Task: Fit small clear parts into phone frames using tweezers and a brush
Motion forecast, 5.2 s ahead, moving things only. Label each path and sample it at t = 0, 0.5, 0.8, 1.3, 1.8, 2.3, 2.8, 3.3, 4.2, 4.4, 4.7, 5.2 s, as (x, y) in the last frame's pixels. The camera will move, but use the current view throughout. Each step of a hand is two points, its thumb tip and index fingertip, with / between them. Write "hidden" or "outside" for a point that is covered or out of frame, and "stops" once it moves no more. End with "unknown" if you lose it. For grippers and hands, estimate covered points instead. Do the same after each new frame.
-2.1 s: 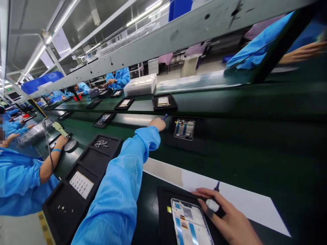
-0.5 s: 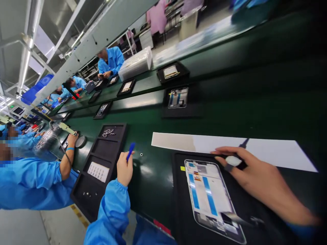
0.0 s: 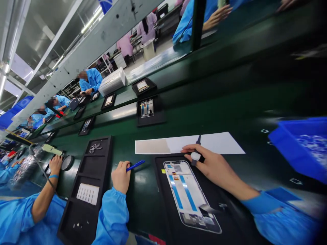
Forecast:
blue-handled brush: (134, 166) (130, 163) (126, 157) (156, 156) (135, 165) (146, 174) (148, 174) (154, 167) (162, 182) (159, 178) (154, 169) (154, 165)
black tweezers with white wrap: (196, 154) (196, 152) (199, 154) (198, 169) (200, 171) (195, 177) (197, 173) (204, 168) (205, 169) (204, 169) (204, 168) (206, 166)
left hand: (127, 166)/(130, 164) (124, 164)/(127, 162) (130, 158)/(131, 156) (177, 166)/(169, 160) (142, 157)/(156, 169) (160, 166)/(172, 180) (169, 167)/(170, 178) (170, 167)/(171, 165) (174, 174)/(181, 174) (172, 173)/(178, 174) (170, 169)/(172, 169) (170, 166)/(171, 165)
right hand: (186, 154)/(183, 150) (187, 153)/(182, 150) (189, 153)/(184, 150) (179, 170)/(180, 162) (179, 172)/(181, 165) (176, 178)/(177, 169) (176, 174)/(178, 166) (183, 168)/(186, 160) (189, 168)/(190, 164) (189, 170)/(190, 166) (186, 169)/(191, 166) (187, 167)/(193, 166)

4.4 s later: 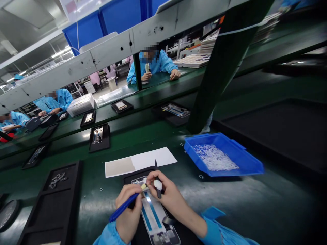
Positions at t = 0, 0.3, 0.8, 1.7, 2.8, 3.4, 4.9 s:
blue-handled brush: (128, 202) (123, 193) (122, 189) (121, 184) (134, 189) (137, 193) (153, 208)
black tweezers with white wrap: (158, 182) (157, 182) (158, 179) (228, 157) (158, 187) stops
left hand: (137, 193)/(142, 193) (135, 189)/(137, 188) (135, 186)/(136, 185) (133, 183)/(126, 181) (141, 189)/(143, 186) (143, 191)/(146, 188) (138, 197)/(146, 192)
right hand: (149, 186)/(149, 182) (146, 186)/(150, 182) (146, 184)/(151, 181) (224, 160)/(214, 150) (158, 189)/(148, 186) (158, 188)/(149, 186) (154, 190)/(147, 186)

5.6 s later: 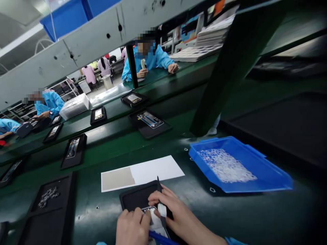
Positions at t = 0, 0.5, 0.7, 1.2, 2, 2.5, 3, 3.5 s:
blue-handled brush: (159, 238) (149, 227) (130, 202) (140, 198) (144, 199) (142, 198) (143, 199) (144, 200)
black tweezers with white wrap: (161, 206) (161, 206) (171, 194) (150, 167) (150, 172) (154, 170) (170, 203) (169, 203)
black tray with phone frame: (151, 225) (151, 225) (154, 241) outside stops
left hand: (140, 218)/(147, 213) (131, 213)/(141, 203) (122, 199)/(126, 186) (134, 193)/(132, 183) (138, 195)/(137, 184) (136, 194)/(136, 183) (146, 206)/(145, 214) (146, 207)/(146, 213)
right hand: (162, 212)/(150, 207) (160, 207)/(150, 205) (162, 189)/(153, 186) (140, 167)/(140, 168) (141, 173)/(145, 176) (142, 170)/(147, 175) (155, 201)/(162, 210) (155, 201)/(162, 212)

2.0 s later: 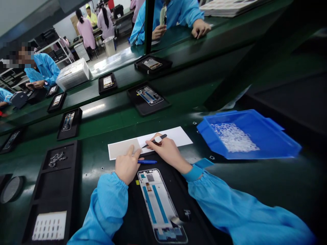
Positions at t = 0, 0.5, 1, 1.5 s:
black tweezers with white wrap: (156, 140) (161, 138) (173, 164) (172, 164)
left hand: (141, 159)/(140, 150) (139, 158)/(140, 150) (149, 166)/(147, 172) (149, 167)/(148, 171)
right hand: (147, 141)/(150, 144) (149, 138)/(153, 142) (159, 163)/(164, 169) (159, 163)/(164, 171)

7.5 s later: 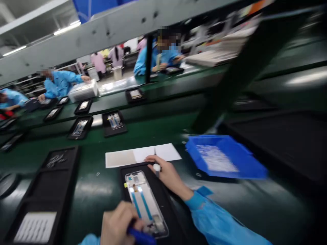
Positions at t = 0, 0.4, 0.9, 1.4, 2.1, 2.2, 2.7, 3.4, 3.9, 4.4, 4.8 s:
blue-handled brush: hidden (95, 174) (106, 172) (143, 196) (146, 203) (146, 200) (138, 201) (114, 191) (117, 174) (121, 172) (121, 171)
black tweezers with white wrap: (156, 165) (157, 167) (160, 166) (157, 175) (159, 180) (159, 181) (160, 178) (155, 180) (160, 174) (159, 177) (159, 178)
right hand: (149, 166)/(146, 161) (148, 167)/(146, 161) (147, 165)/(146, 159) (142, 177)/(143, 169) (143, 176)/(144, 170) (143, 177)/(144, 171) (143, 177)/(145, 172) (138, 182)/(140, 176) (145, 173)/(146, 168) (143, 179)/(144, 168) (145, 180)/(146, 167)

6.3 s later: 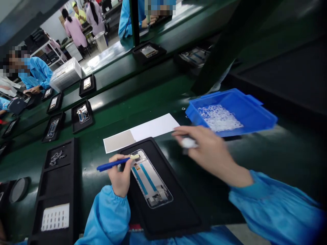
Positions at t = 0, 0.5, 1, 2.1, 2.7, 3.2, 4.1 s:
blue-handled brush: (118, 162) (118, 154) (125, 151) (131, 159) (110, 156) (147, 173) (140, 151)
black tweezers with white wrap: (188, 143) (151, 155) (152, 154) (152, 155) (151, 155) (170, 139) (148, 128)
left hand: (129, 159)/(123, 158) (127, 154)/(124, 154) (135, 153)/(132, 153) (140, 157)/(139, 155) (123, 153)/(125, 154) (133, 166)/(139, 159) (138, 152)/(134, 140)
right hand: (184, 137)/(175, 131) (151, 154)/(138, 151) (151, 156)/(141, 151) (152, 155)/(142, 151) (151, 157)/(141, 153) (159, 135)/(150, 135) (139, 130)/(142, 131)

